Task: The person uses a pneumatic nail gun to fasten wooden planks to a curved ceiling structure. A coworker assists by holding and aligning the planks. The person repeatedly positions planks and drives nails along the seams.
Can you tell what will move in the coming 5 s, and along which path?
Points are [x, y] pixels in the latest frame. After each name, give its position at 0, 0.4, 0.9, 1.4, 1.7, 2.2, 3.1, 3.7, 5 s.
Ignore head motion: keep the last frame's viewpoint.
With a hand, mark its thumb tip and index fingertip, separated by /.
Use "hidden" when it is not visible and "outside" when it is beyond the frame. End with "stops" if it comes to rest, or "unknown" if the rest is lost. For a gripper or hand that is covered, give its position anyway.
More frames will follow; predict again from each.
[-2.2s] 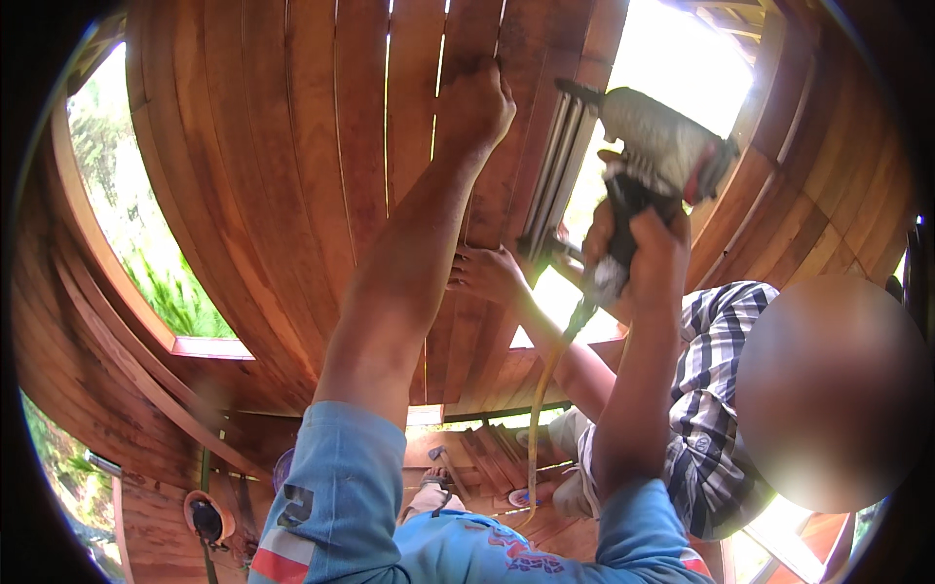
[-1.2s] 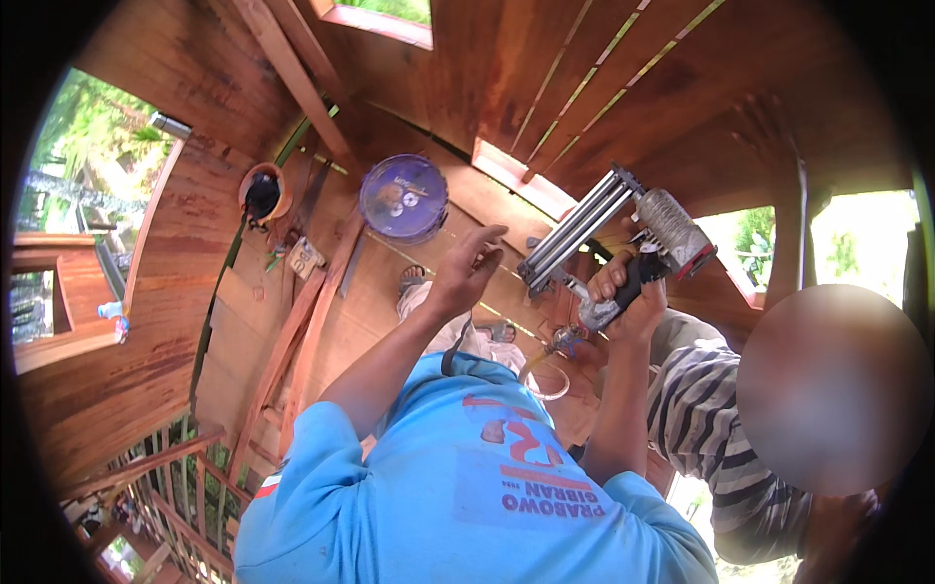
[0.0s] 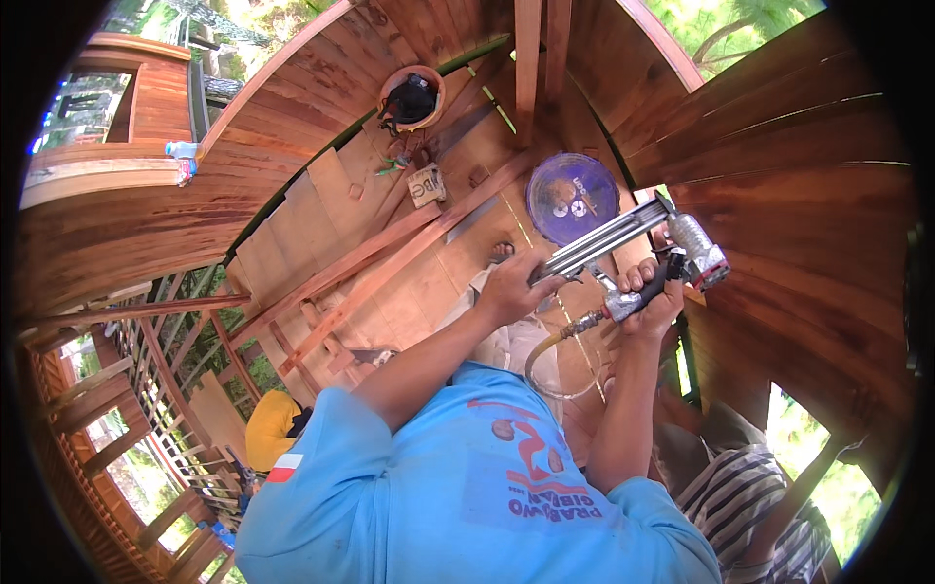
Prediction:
pneumatic nail gun: [650, 255] [607, 249] [554, 250] [528, 252] [529, 244] [525, 243] [526, 246] [523, 245] [565, 249]
yellow air hose: [535, 356] [520, 334] [482, 297] [477, 277] [480, 266] [480, 261] [481, 265] [479, 265] [471, 292]
long strip of nails: hidden hidden hidden hidden hidden hidden hidden [432, 173] [518, 217]
left hand: [559, 282]/[540, 270] [453, 282]/[456, 285] [420, 184]/[426, 180] [427, 187]/[428, 185] [426, 185]/[423, 187] [428, 178]/[427, 179] [427, 175]/[429, 172] [429, 169]/[430, 167] [484, 208]/[488, 217]
right hand: [676, 263]/[661, 235] [636, 255]/[615, 232] [574, 251]/[563, 243] [539, 254]/[526, 257] [537, 247]/[520, 254] [546, 244]/[521, 245] [539, 246]/[524, 249] [538, 244]/[522, 247] [570, 272]/[560, 243]

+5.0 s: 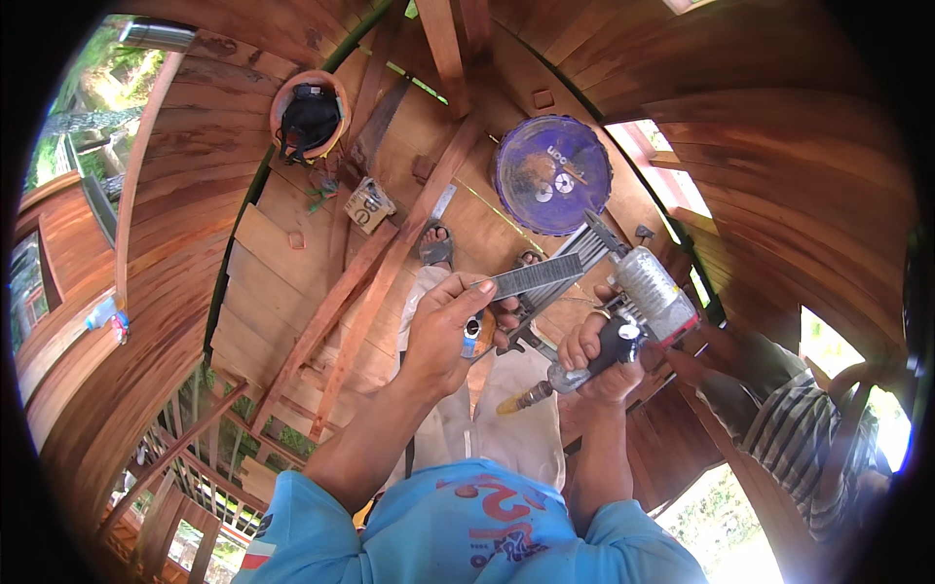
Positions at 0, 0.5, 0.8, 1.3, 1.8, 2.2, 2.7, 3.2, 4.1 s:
pneumatic nail gun: [614, 299] [669, 360] [689, 383] [681, 406] [683, 416] [684, 430] [695, 405] [605, 361] [548, 258]
yellow air hose: [510, 406] [552, 477] [565, 496] [563, 511] [564, 515] [563, 522] [595, 485] [553, 437] [525, 319]
orange and blue tape measure: [475, 334] [546, 392] [548, 401] [536, 427] hidden hidden hidden hidden hidden
long strip of nails: [536, 274] [595, 313] [607, 329] [614, 350] [614, 348] [623, 356] hidden hidden hidden
short piece of nail strip: hidden hidden hidden hidden hidden hidden hidden [476, 280] [458, 270]
left hand: [483, 281]/[491, 287] [547, 337]/[567, 338] [556, 356]/[579, 356] [564, 384]/[569, 390] [576, 397]/[557, 405] [587, 419]/[565, 404] [440, 314]/[437, 316] [438, 294]/[433, 294] [457, 276]/[448, 277]
right hand: [634, 342]/[599, 283] [677, 410]/[644, 340] [690, 449]/[656, 356] [685, 456]/[663, 384] [688, 473]/[664, 384] [691, 486]/[673, 397] [711, 444]/[701, 382] [621, 375]/[610, 354] [568, 262]/[554, 246]

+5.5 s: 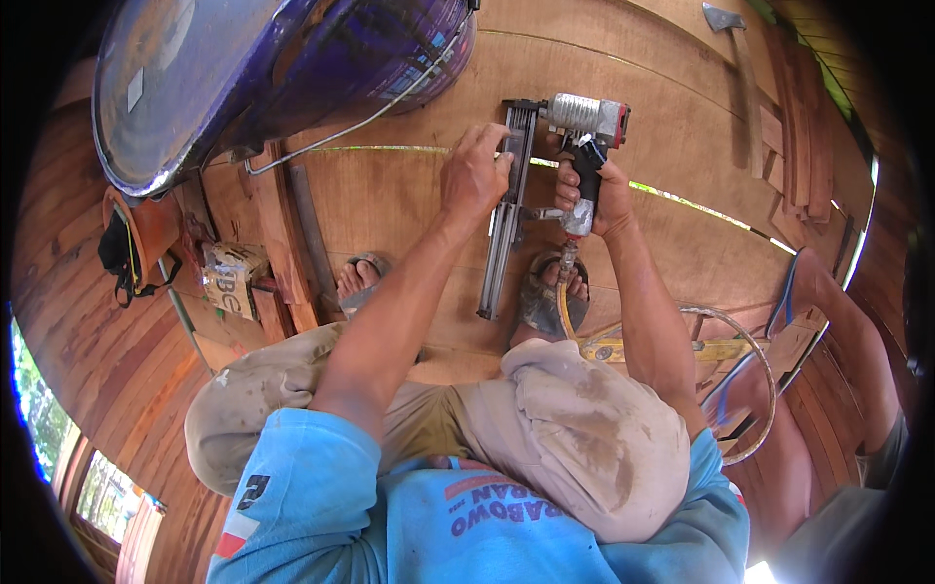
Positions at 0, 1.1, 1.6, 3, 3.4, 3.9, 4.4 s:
short piece of nail strip: [136, 89] [136, 89] [149, 96] [460, 218] [504, 170] hidden hidden
left hand: [510, 158]/[503, 139] [512, 307]/[515, 283] [139, 113]/[140, 74] [425, 228]/[426, 199] [502, 176]/[499, 163] [498, 187]/[492, 184] [510, 184]/[499, 181]

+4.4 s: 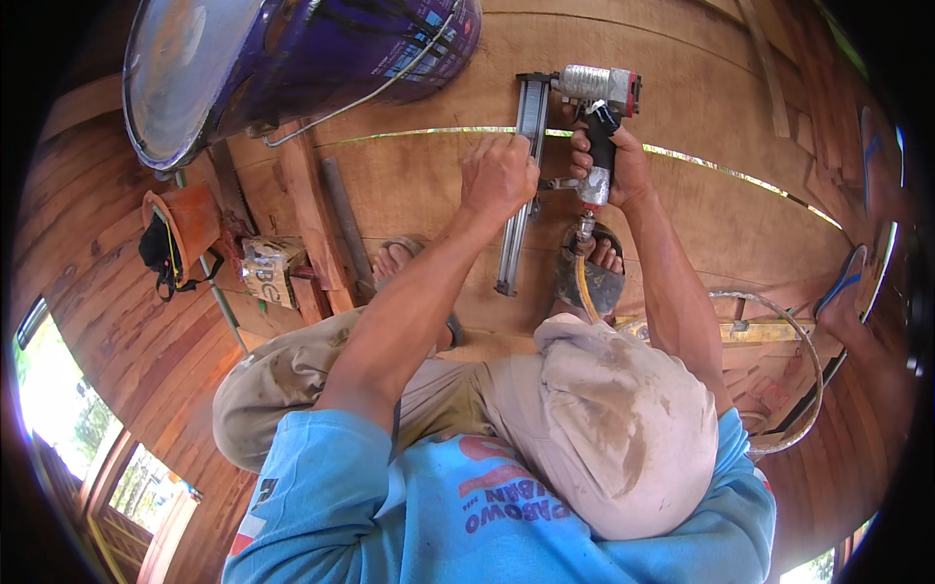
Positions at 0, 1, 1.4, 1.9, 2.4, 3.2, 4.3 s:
left hand: [532, 160]/[521, 158] [528, 154]/[523, 144] [483, 266]/[475, 238] [481, 309]/[475, 297] [490, 291]/[483, 276] [501, 221]/[540, 214] [499, 211]/[529, 201]

